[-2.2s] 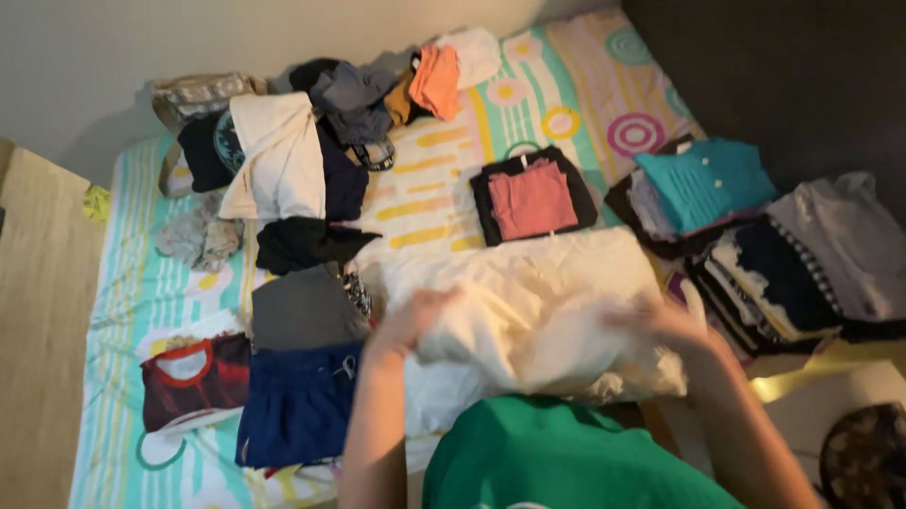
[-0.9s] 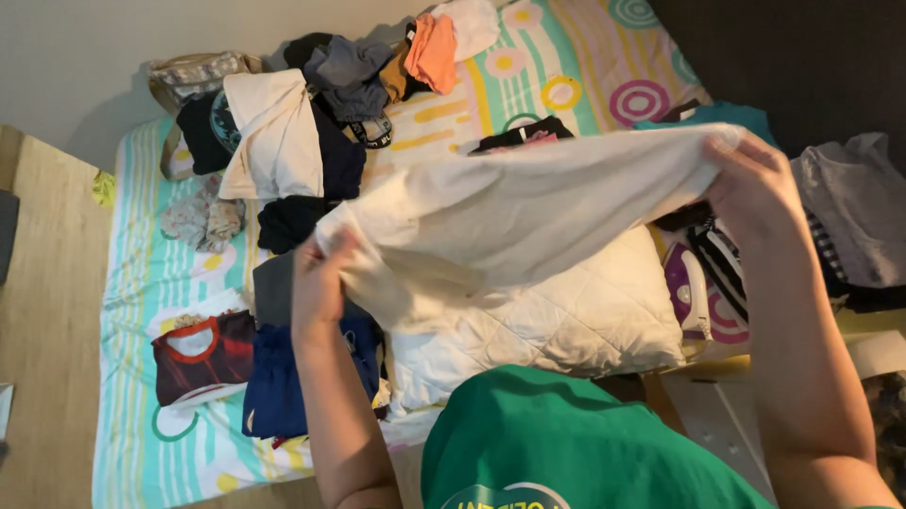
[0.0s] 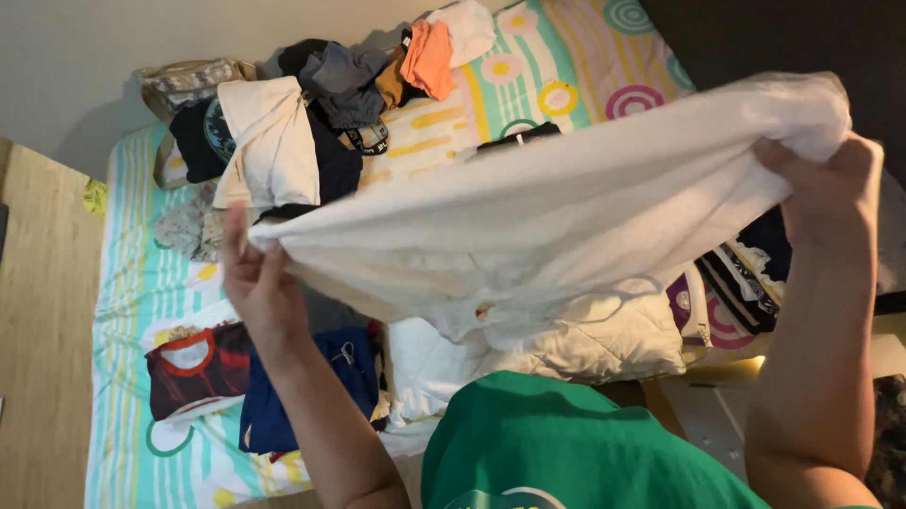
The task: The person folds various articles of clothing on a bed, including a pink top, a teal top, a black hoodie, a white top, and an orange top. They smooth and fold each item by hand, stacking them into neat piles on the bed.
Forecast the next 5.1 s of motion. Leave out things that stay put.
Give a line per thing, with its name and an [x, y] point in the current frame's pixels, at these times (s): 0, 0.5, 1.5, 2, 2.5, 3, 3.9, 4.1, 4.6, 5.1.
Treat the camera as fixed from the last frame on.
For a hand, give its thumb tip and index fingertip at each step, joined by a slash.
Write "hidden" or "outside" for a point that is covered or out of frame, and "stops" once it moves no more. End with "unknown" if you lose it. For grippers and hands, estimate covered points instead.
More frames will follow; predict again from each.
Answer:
white garment: [552, 219] [549, 222] [498, 271] [579, 258] [512, 196] [541, 175] [526, 336] [518, 311] [505, 314] [503, 311]
left hand: [288, 241]/[253, 202] [269, 241]/[237, 224] [550, 298]/[528, 217] [436, 264]/[436, 246] [400, 182]/[391, 156] [392, 207]/[396, 191] [460, 330]/[456, 332] [454, 274]/[441, 268] [460, 325]/[438, 328] [444, 342]/[437, 355]
right hand: [761, 142]/[776, 111] [810, 127]/[809, 119] [533, 267]/[533, 253] [664, 182]/[663, 172] [620, 151]/[630, 113] [649, 130]/[654, 131] [592, 324]/[589, 319] [572, 277]/[588, 270] [552, 323]/[577, 326] [564, 335]/[568, 337]

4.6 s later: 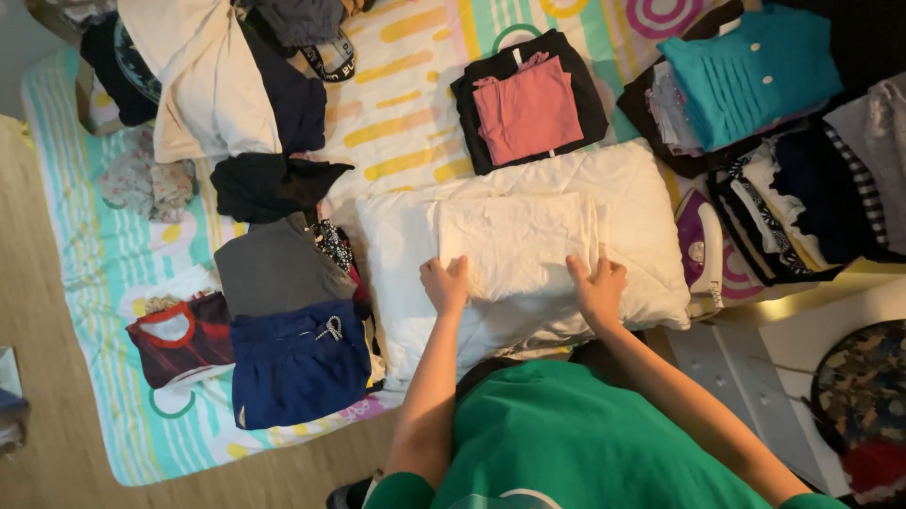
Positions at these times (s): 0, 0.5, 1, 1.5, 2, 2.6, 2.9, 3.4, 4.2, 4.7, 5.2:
white garment: [517, 247] [514, 246] [518, 250] [519, 261] [530, 266] [530, 272] [524, 273] [534, 297] [520, 258] [525, 250] [527, 254]
left hand: [465, 259]/[440, 261] [448, 281]/[440, 294] [456, 277]/[429, 269] [479, 247]/[437, 230] [452, 234]/[460, 234] [437, 273]/[464, 268] [492, 313]/[484, 305] [498, 346]/[495, 338] [487, 303]/[492, 289] [479, 248]/[475, 258] [488, 241]/[475, 240]
right hand: [569, 262]/[597, 261] [583, 273]/[586, 274] [605, 257]/[631, 230] [545, 271]/[555, 230] [590, 242]/[587, 247] [542, 361]/[531, 336] [569, 313]/[576, 295] [590, 330]/[593, 321] [567, 274]/[563, 269] [579, 241]/[590, 260] [565, 227]/[571, 219]

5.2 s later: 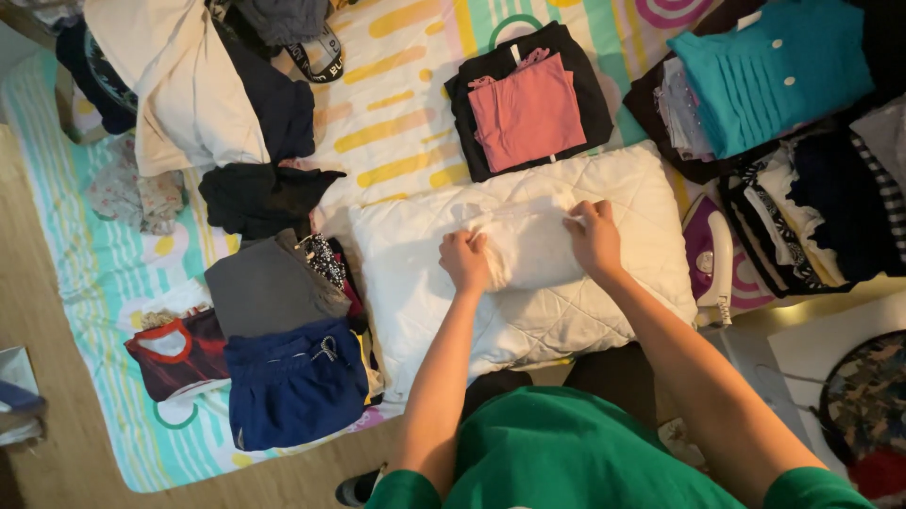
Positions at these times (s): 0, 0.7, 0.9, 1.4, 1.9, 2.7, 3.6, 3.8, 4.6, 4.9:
white garment: [528, 246] [520, 150] [512, 93] [513, 89] [514, 95] [573, 58] stops
left hand: [486, 237]/[472, 235] [466, 139]/[453, 140] [470, 83]/[439, 84] [506, 47]/[483, 23] [489, 48]/[468, 32] [395, 22]/[372, 17] [402, 6]/[366, 3] [414, 5]/outside [427, 20]/[386, 1] [416, 4]/outside
right hand: [566, 222]/[573, 213] [581, 117]/[598, 95] [568, 68]/[596, 30] [515, 54]/[526, 20] [513, 50]/[529, 13] [419, 25]/outside outside [424, 40]/[433, 26] outside outside

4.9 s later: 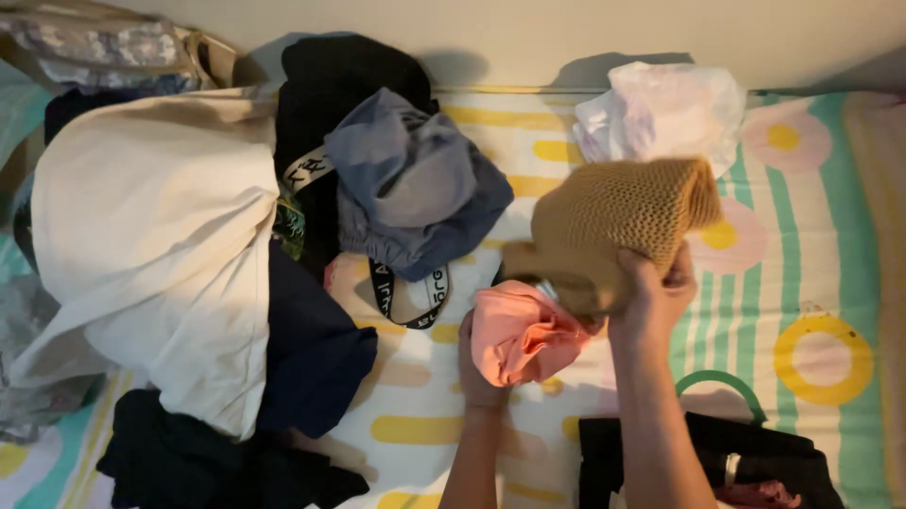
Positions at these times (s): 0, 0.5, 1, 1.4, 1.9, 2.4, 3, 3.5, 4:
blue-gray shorts: [413, 181] [392, 145] [523, 283] outside outside outside hidden hidden hidden
orange top: [524, 334] [517, 308] [520, 384] [522, 449] outside stops
mustard knit garment: [616, 226] [439, 208] [560, 348] outside outside stops
small black garment: hidden [563, 228] [539, 440] outside outside stops
left hand: [528, 346]/[489, 308] [476, 287]/[450, 264] [466, 304]/[449, 286] outside outside outside unknown
right hand: [625, 252]/[643, 220] [450, 229]/[491, 151] [603, 417]/[633, 344] outside outside outside unknown

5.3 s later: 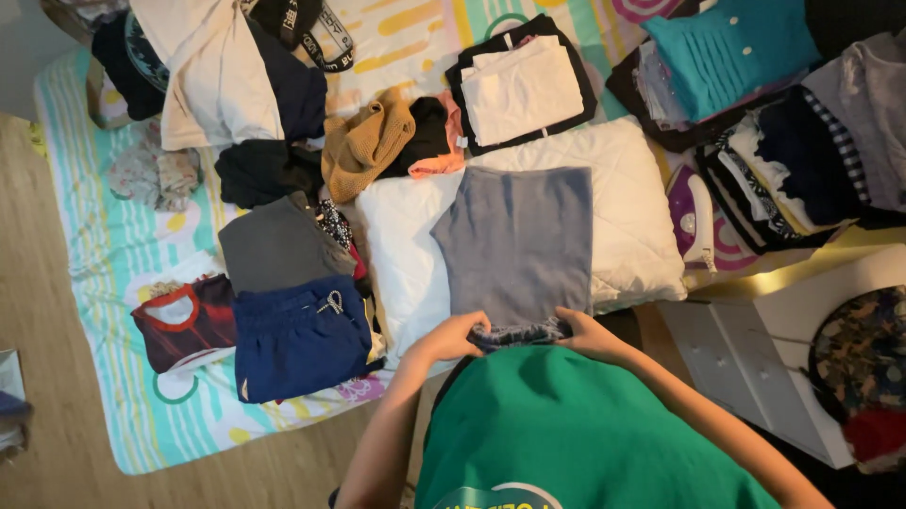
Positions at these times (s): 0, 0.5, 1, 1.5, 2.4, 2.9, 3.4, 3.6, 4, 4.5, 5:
blue-gray shorts: [518, 252] [524, 212] [529, 177] [506, 65] [495, 67] [543, 70] stops
orange top: [446, 141] [446, 141] [446, 141] [446, 141] [446, 141] [444, 138] [458, 148] [471, 159] [465, 213] [472, 223] [474, 226]
small black garment: [423, 134] [423, 134] [423, 134] [423, 134] [423, 134] [423, 134] [415, 146] [440, 188] [516, 248] [526, 266] [526, 266]
left hand: [479, 350]/[486, 328] [484, 210]/[440, 187] [476, 176]/[475, 177] [459, 97]/[425, 100] [482, 58]/[464, 34] [438, 124]/[398, 96] [436, 165]/[427, 166] [436, 191]/[446, 179] [457, 254]/[422, 250] [458, 253]/[419, 245] [444, 255]/[431, 242]
right hand: [552, 343]/[555, 309] [560, 222]/[604, 204] [582, 158]/[580, 158] [562, 54]/[585, 30] [489, 59]/[496, 28] [501, 134]/[510, 94] [530, 194]/[533, 162] [503, 214]/[510, 173] [525, 267]/[527, 236] [546, 298]/[545, 276] [550, 299]/[546, 286]

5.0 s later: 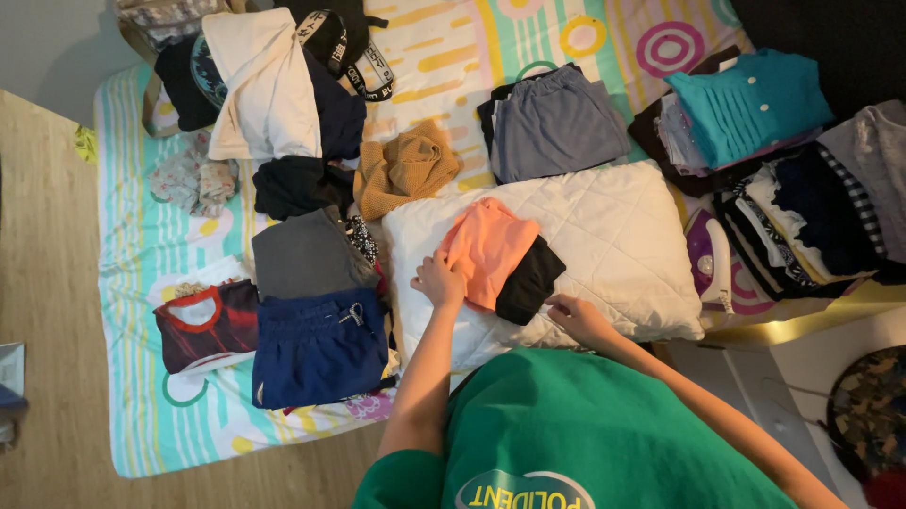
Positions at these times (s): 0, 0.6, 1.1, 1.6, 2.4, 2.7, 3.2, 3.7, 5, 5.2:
orange top: [486, 247] [481, 237] [450, 238] [433, 231] [548, 228] [559, 237] [521, 274] [507, 249] [564, 252] [555, 250]
small black garment: [531, 281] [532, 273] [511, 255] [486, 144] stops
left hand: [457, 266]/[445, 254] [502, 274]/[477, 244] [427, 254]/[429, 247] [421, 232]/[424, 224] [577, 262]/[553, 203] [534, 235]/[551, 238] [407, 197]/[411, 188] [520, 315]/[510, 266] [512, 277]/[506, 275] [434, 251]/[436, 250]
right hand: [550, 313]/[548, 302] [548, 273]/[552, 276] [520, 262]/[522, 257] [514, 181]/[501, 187] [561, 272]/[558, 234] [578, 257]/[578, 226] [632, 208]/[620, 204] [580, 271]/[595, 244] [793, 203]/[799, 209] [746, 234]/[756, 224]

